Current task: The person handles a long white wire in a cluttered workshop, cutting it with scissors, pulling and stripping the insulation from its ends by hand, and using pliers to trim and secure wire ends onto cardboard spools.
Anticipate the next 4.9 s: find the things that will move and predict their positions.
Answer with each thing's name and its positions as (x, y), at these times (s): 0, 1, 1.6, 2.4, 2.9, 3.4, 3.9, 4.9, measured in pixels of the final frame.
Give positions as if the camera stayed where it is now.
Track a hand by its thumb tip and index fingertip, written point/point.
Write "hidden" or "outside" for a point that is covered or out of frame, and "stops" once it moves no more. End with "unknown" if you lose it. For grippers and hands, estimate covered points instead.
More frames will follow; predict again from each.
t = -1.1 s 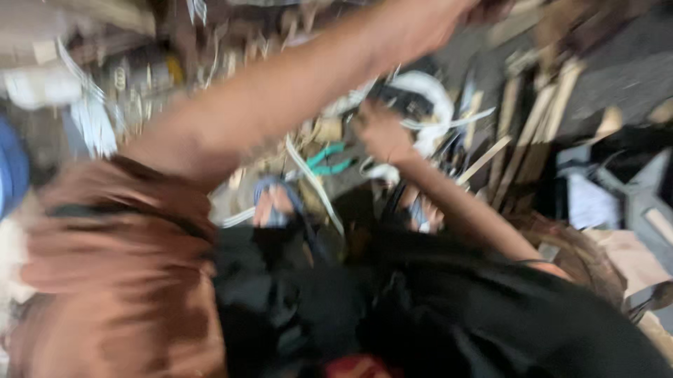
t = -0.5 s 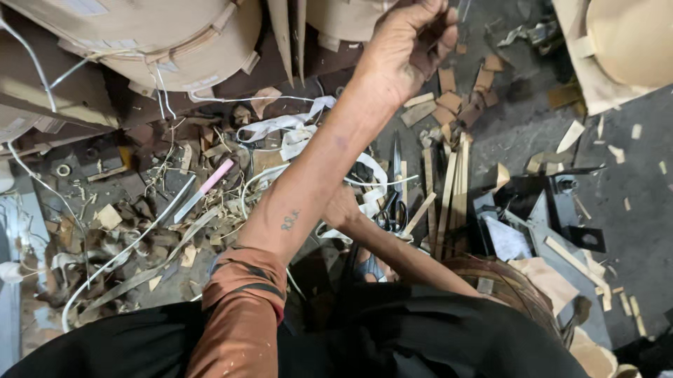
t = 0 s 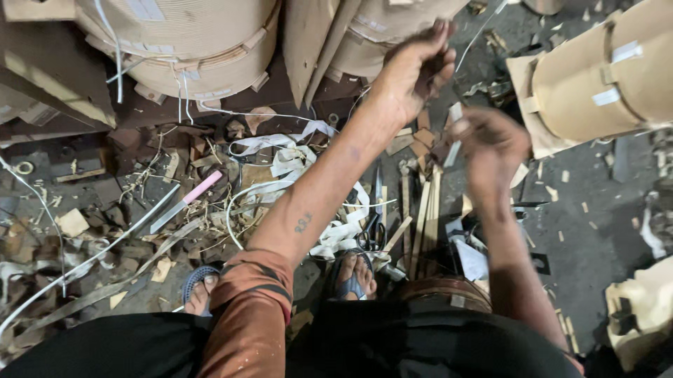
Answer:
short white insulation sleeve: (456, 116) (463, 76) (450, 73) (439, 49) (425, 53) (425, 48) (408, 45) hidden
thin coil lead wire: hidden (431, 54) (418, 52) (417, 41) (405, 38) (402, 37) (397, 41) (435, 36)
left hand: (440, 31)/(450, 28) (443, 63)/(457, 57) (441, 53)/(450, 45) (439, 38)/(446, 28) (409, 41)/(425, 37) (408, 38)/(428, 26) (400, 47)/(405, 40) (425, 40)/(431, 22)
right hand: (451, 131)/(455, 118) (479, 81)/(474, 79) (445, 76)/(461, 59) (452, 54)/(450, 54) (448, 75)/(441, 73) (452, 58)/(450, 54) (434, 46)/(430, 34) (448, 35)/(468, 21)

